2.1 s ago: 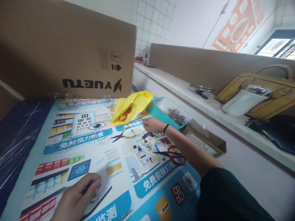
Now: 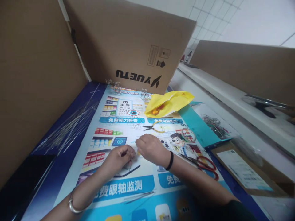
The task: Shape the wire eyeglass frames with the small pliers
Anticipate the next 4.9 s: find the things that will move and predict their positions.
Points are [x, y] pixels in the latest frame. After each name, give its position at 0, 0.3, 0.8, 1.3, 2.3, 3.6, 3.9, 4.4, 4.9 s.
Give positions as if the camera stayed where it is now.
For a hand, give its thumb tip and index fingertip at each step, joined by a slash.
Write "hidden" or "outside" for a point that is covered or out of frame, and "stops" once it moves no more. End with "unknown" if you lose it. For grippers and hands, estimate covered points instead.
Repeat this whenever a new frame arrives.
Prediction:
thin wire eyeglass frame piece: [136, 152] [134, 147] [133, 146] [134, 146] [130, 151] [130, 152] [130, 149] [137, 146] [134, 149]
left hand: [135, 152]/[133, 157] [126, 150]/[132, 151] [132, 149]/[132, 151] [134, 151]/[131, 150] [129, 154]/[128, 154] [131, 154]/[128, 154] [129, 152]/[128, 151] [132, 149]/[135, 147] [129, 152]/[133, 152]
right hand: [139, 146]/[139, 147] [138, 147]/[138, 150] [136, 145]/[136, 145] [135, 146]/[135, 145] [180, 135]/[181, 138] [178, 131]/[177, 133] [176, 130]/[175, 130] [158, 142]/[158, 143] [137, 150]/[137, 150]

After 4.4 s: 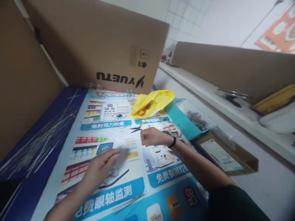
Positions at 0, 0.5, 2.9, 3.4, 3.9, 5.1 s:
thin wire eyeglass frame piece: [123, 151] [120, 154] hidden [114, 158] [113, 156] [120, 155]
right hand: [145, 143]/[145, 143] [123, 155]/[123, 155] [174, 131]/[173, 133] [172, 134]/[171, 134] [172, 133]/[171, 135] [123, 152]/[122, 154]

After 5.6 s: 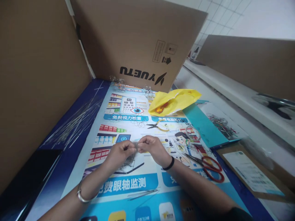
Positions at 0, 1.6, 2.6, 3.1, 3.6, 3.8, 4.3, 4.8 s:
small yellow-handled pliers: [156, 126] [181, 125] [174, 124] [172, 126] [161, 135] [160, 135] [161, 136] [155, 140]
thin wire eyeglass frame piece: [136, 146] [128, 139] [128, 140] [130, 138] [126, 138] [124, 136] [125, 134] [126, 133]
left hand: [135, 149]/[132, 153] [130, 141]/[126, 139] [130, 140]/[127, 140] [129, 141]/[129, 144] [124, 139]/[123, 144] [122, 137]/[121, 142] [124, 137]/[123, 136] [125, 136]/[124, 137]
right hand: [138, 145]/[139, 145] [180, 127]/[180, 129] [176, 128]/[175, 127] [176, 130]/[174, 130] [161, 138]/[159, 135] [162, 139]/[160, 132] [162, 140]/[161, 137] [156, 145]/[156, 141]

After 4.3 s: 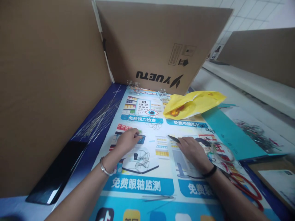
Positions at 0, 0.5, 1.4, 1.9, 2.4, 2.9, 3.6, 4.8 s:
small yellow-handled pliers: [178, 140] [171, 143] [159, 147] [157, 145] [149, 144] [158, 138] [161, 135] [161, 138]
thin wire eyeglass frame piece: [141, 134] [141, 134] [143, 135] [141, 135] [142, 138] [151, 134] [152, 128] [153, 128]
left hand: [140, 137]/[139, 137] [141, 137]/[139, 137] [141, 138]/[140, 136] [140, 138]/[139, 138] [139, 139]/[141, 138] [149, 128]/[150, 131] [152, 124]/[153, 127] [151, 124]/[154, 127]
right hand: [178, 144]/[178, 141] [172, 148]/[172, 145] [159, 152]/[161, 149] [157, 147]/[160, 147] [150, 144]/[155, 150] [160, 139]/[158, 143] [162, 138]/[162, 138] [164, 139]/[161, 146]

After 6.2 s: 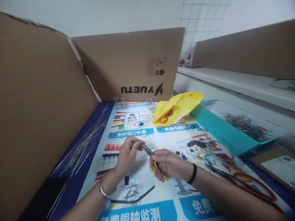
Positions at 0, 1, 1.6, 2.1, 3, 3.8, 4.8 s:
thin wire eyeglass frame piece: [142, 144] [141, 146] [142, 147] [142, 148] [144, 149] [144, 152] [146, 153]
left hand: [140, 141]/[142, 142] [140, 142]/[140, 144] [143, 143]/[141, 145] [143, 143]/[141, 146] [145, 145]/[142, 146] [146, 147]/[142, 148] [144, 150]/[144, 154]
right hand: [153, 156]/[153, 165] [152, 159]/[158, 165] [155, 154]/[158, 152] [160, 149]/[160, 150] [156, 154]/[159, 151] [161, 149]/[160, 150] [158, 159]/[160, 157]

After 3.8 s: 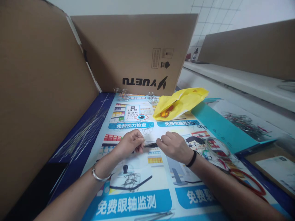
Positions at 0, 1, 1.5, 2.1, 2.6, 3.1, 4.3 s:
thin wire eyeglass frame piece: [144, 144] [145, 145] [143, 144] [146, 146] [144, 142] [142, 141] [142, 138]
left hand: [146, 139]/[143, 140] [144, 142]/[144, 146] [144, 139]/[142, 141] [145, 143]/[144, 146] [143, 137]/[144, 142] [142, 136]/[141, 142] [142, 133]/[143, 138]
right hand: [161, 142]/[159, 143] [157, 151]/[159, 149] [157, 148]/[159, 147] [158, 155]/[161, 155] [155, 150]/[157, 149] [155, 149]/[158, 147] [154, 147]/[157, 146]

